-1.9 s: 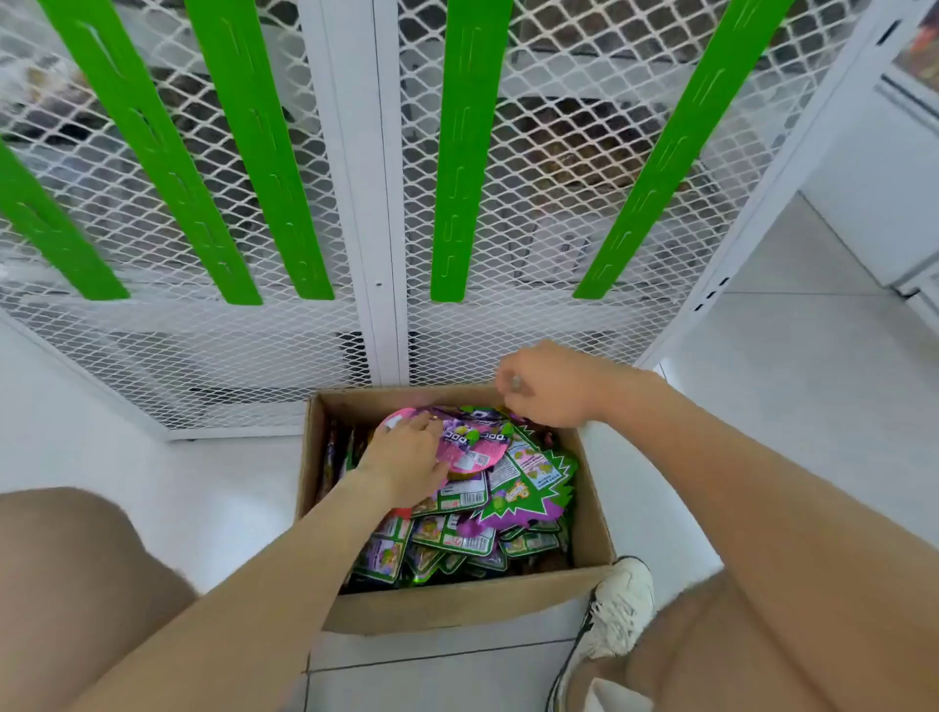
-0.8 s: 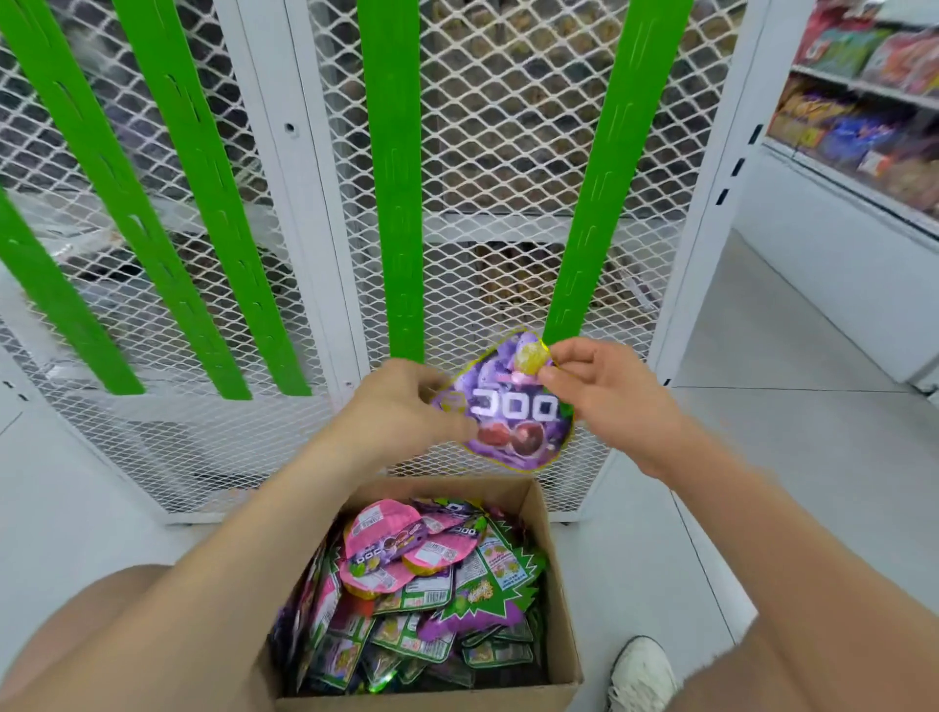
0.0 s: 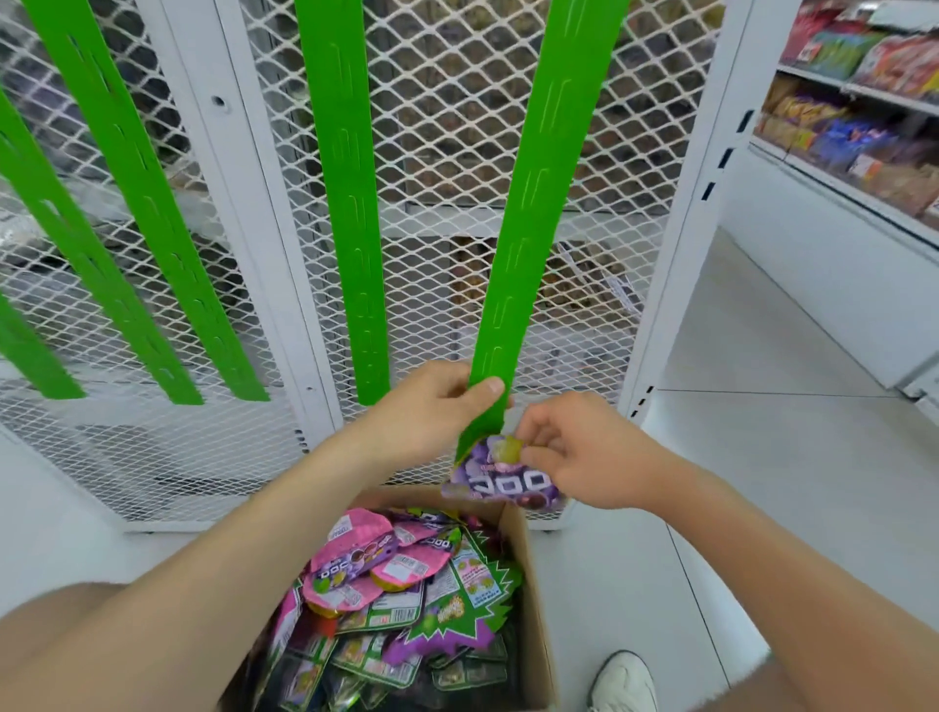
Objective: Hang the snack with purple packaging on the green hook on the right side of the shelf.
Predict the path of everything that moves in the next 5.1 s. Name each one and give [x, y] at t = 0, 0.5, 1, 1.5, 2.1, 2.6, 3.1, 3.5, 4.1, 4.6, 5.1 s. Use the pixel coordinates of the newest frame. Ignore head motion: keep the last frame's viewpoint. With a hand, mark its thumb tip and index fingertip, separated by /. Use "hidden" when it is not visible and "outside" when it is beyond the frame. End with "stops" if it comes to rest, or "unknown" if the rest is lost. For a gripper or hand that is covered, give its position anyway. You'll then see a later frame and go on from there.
purple grape gummy pouch: [505, 476] [486, 532] [473, 525] [477, 521] [521, 473] stops
purple grape gummy pouch: hidden hidden hidden hidden [352, 539] [407, 542] [556, 485] [568, 413] [556, 431] [544, 450] [524, 439]
left hand: [505, 375]/[499, 411] [468, 401]/[463, 422] [463, 398]/[467, 428] [469, 429]/[448, 452] [380, 580]/[374, 541] [381, 521]/[393, 528] [465, 417]/[479, 391] [518, 381]/[515, 348] [520, 351]/[494, 390] [516, 349]/[505, 381] [458, 408]/[461, 402]
right hand: [521, 454]/[516, 456] [496, 434]/[492, 452] [507, 434]/[534, 470] [501, 455]/[526, 483] [488, 548]/[512, 547] [478, 520]/[481, 500] [541, 424]/[579, 439] [545, 373]/[544, 369] [548, 375]/[565, 398] [545, 397]/[561, 417] [542, 434]/[573, 439]

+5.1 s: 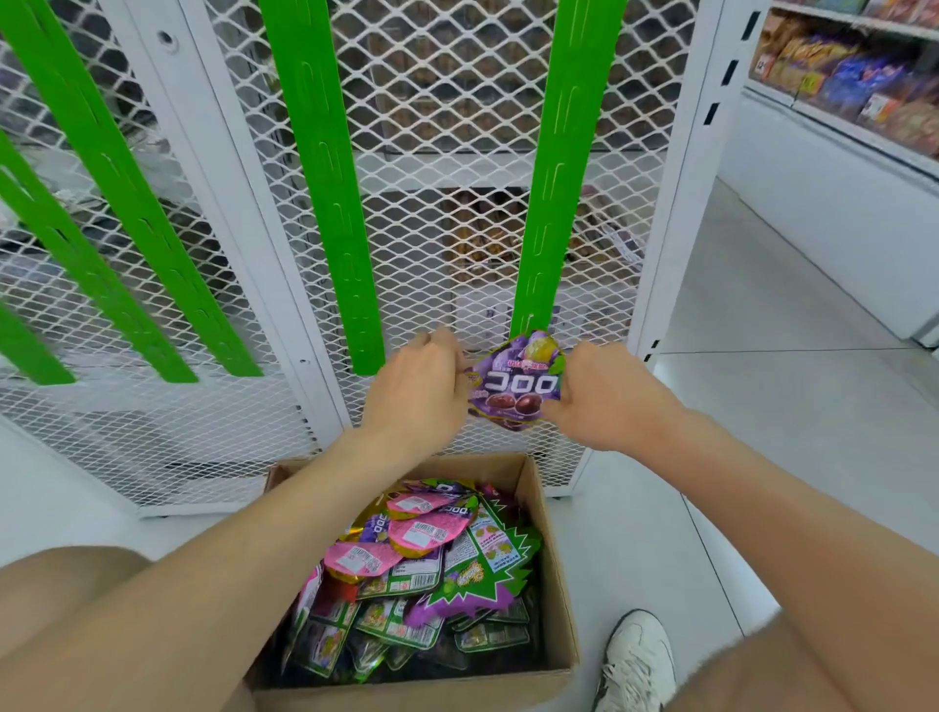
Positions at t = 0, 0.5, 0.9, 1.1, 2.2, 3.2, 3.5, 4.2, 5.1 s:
purple grape gummy pouch: hidden hidden [465, 499] [472, 464] [561, 320] [527, 347] [520, 351] stops
left hand: [456, 372]/[459, 366] [427, 543]/[430, 522] [423, 465]/[435, 477] [414, 427]/[431, 439] [535, 297]/[549, 276] [502, 311]/[502, 312] [426, 437]/[408, 411] [386, 535]/[389, 533] [467, 387]/[475, 364]
right hand: [544, 394]/[577, 396] [490, 485]/[500, 474] [504, 470]/[504, 446] [523, 447]/[542, 448] [572, 283]/[566, 300] [549, 327]/[575, 355] [507, 446]/[520, 452] [478, 480]/[490, 485] [546, 295]/[545, 299]

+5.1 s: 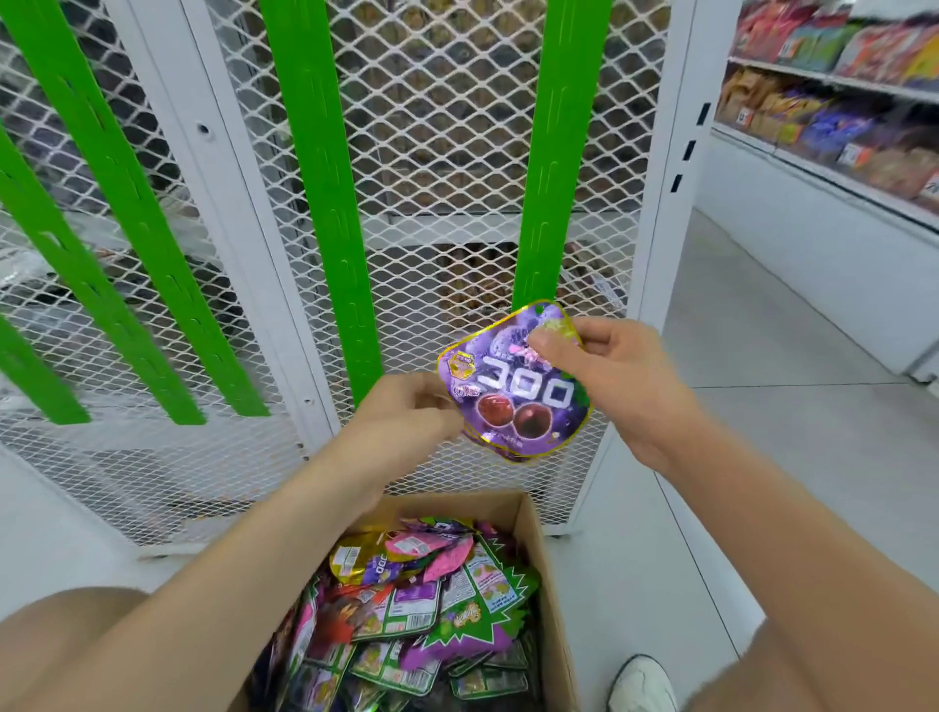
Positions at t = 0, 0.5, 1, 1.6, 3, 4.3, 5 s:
purple grape gummy pouch: [515, 383] [542, 339] [536, 361] [509, 378] [480, 417] [477, 383] [522, 361]
left hand: [462, 427]/[469, 405] [532, 308]/[556, 280] [532, 293]/[538, 311] [509, 291]/[513, 310] [483, 300]/[491, 317] [477, 309]/[483, 322] [424, 566]/[419, 542]
right hand: [534, 342]/[533, 345] [563, 282]/[556, 311] [561, 293]/[580, 345] [539, 307]/[556, 350] [495, 359]/[512, 401] [504, 332]/[527, 374] [471, 527]/[497, 529]

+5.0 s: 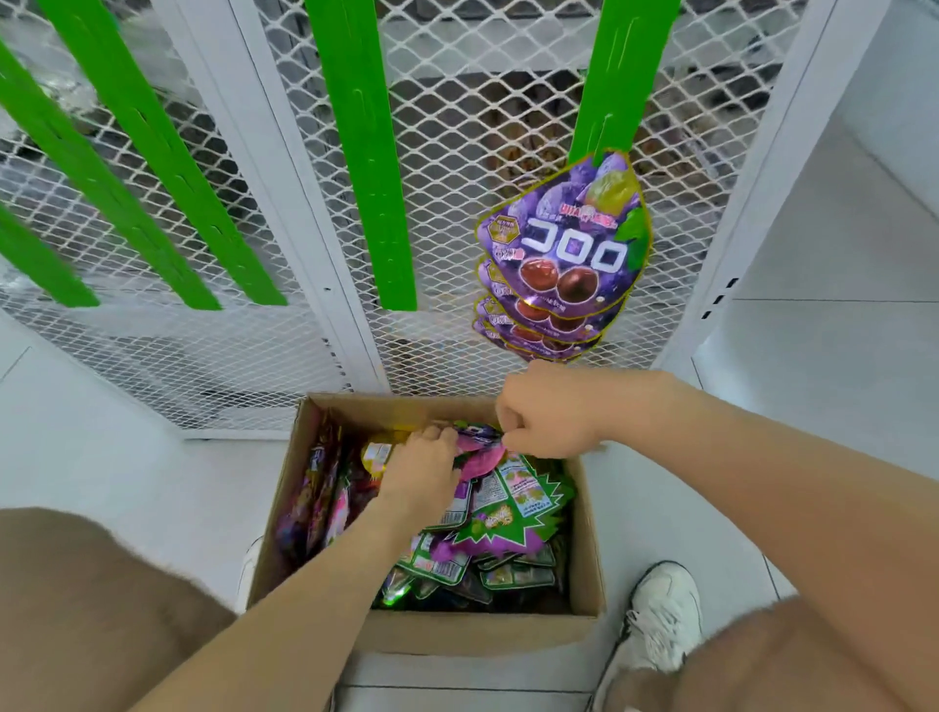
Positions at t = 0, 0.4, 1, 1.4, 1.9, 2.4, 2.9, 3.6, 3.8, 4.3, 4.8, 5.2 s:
purple grape gummy pouch: hidden hidden [536, 330] [606, 201] [701, 83] [710, 123] [721, 111] [706, 104] [685, 133] [642, 161] stops
left hand: [456, 468]/[450, 444] [464, 422]/[468, 417] [494, 338]/[496, 333] [572, 221]/[546, 203] [647, 5]/[656, 64] [640, 18]/[662, 69] [630, 12]/[648, 51] [646, 16]/[661, 62] [644, 15]/[661, 63] [495, 200]/[486, 189] [449, 440]/[466, 413] [476, 412]/[477, 414]
right hand: [510, 436]/[538, 439] [533, 400]/[556, 406] [555, 331]/[604, 337] [641, 149]/[617, 176] [713, 22]/outside [705, 62]/[720, 29] [725, 44]/[741, 13] [728, 31]/[736, 17] [708, 64]/[717, 54] [588, 263]/[590, 244] [558, 410]/[585, 396] [580, 406]/[602, 400]

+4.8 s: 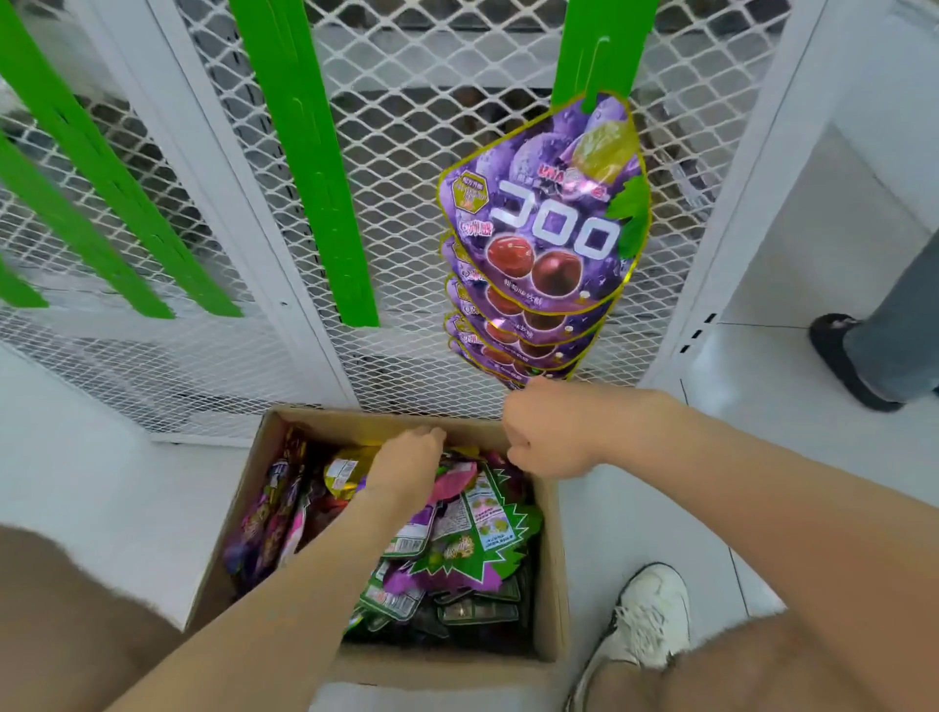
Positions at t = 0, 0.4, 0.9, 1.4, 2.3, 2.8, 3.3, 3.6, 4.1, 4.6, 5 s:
purple grape gummy pouch: hidden [454, 453] [480, 402] [570, 232] [595, 104] [566, 169] [561, 116] stops
purple and gold grape-shaped gummy pouch: [349, 471] [349, 471] [349, 471] [349, 471] [349, 471] [349, 471] [368, 469] [375, 469] [458, 463] [563, 201] outside
left hand: [416, 462]/[437, 433] [442, 436]/[442, 438] [457, 392]/[443, 351] [512, 187]/[530, 106] outside outside [387, 459]/[383, 456] [393, 497]/[377, 486] [407, 416]/[428, 416] [459, 170]/[472, 130] outside
right hand: [519, 444]/[544, 434] [543, 441]/[564, 438] [537, 396]/[528, 388] [642, 115]/[621, 117] outside outside [476, 462]/[482, 463] [473, 472]/[474, 464] [508, 430]/[530, 399] [639, 76]/[632, 76] outside

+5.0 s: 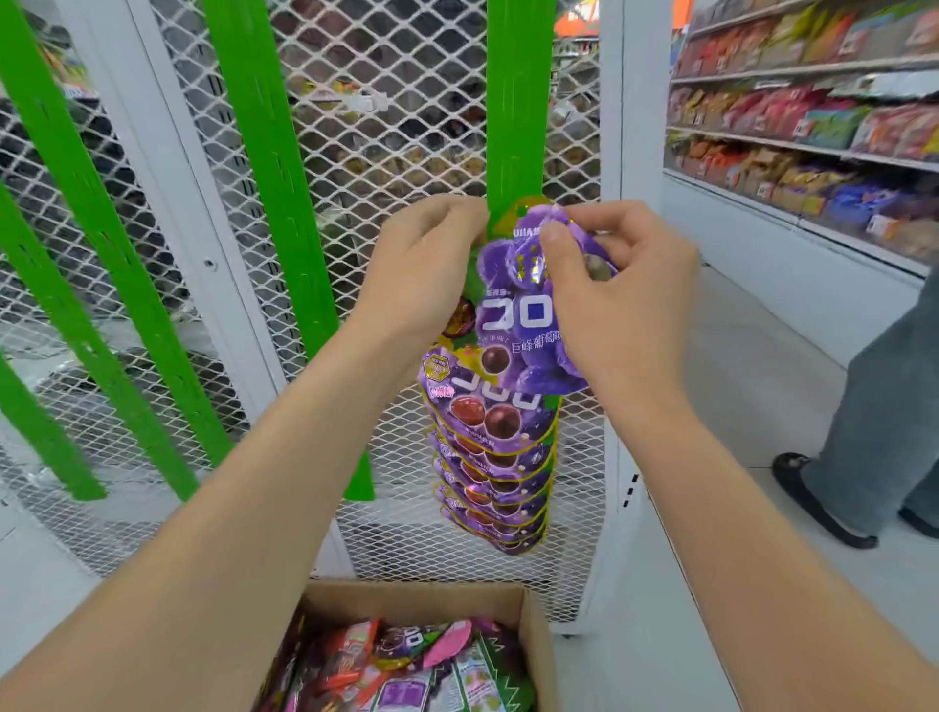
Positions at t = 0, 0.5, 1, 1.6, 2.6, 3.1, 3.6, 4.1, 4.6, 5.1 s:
purple and gold grape-shaped gummy pouch: [525, 305] [512, 319] [516, 310] [504, 346] [495, 358] stops
purple grape gummy pouch: hidden hidden hidden [400, 640] [425, 639] [431, 638] [453, 613] [449, 496] [511, 247] [503, 227]
left hand: [483, 222]/[497, 253] [513, 214]/[520, 251] [514, 207]/[496, 261] [502, 210]/[499, 241] [409, 652]/[403, 631] [408, 625]/[422, 632] [450, 588]/[454, 592] [435, 424]/[452, 432] [502, 209]/[520, 195] [514, 139]/[527, 174]
right hand: [554, 221]/[560, 226] [554, 214]/[558, 234] [573, 214]/[580, 243] [547, 254]/[553, 275] [488, 585]/[493, 579] [498, 585]/[514, 584] [489, 566]/[493, 569] [467, 448]/[460, 452] [554, 181]/[557, 172] [567, 145]/[557, 127]

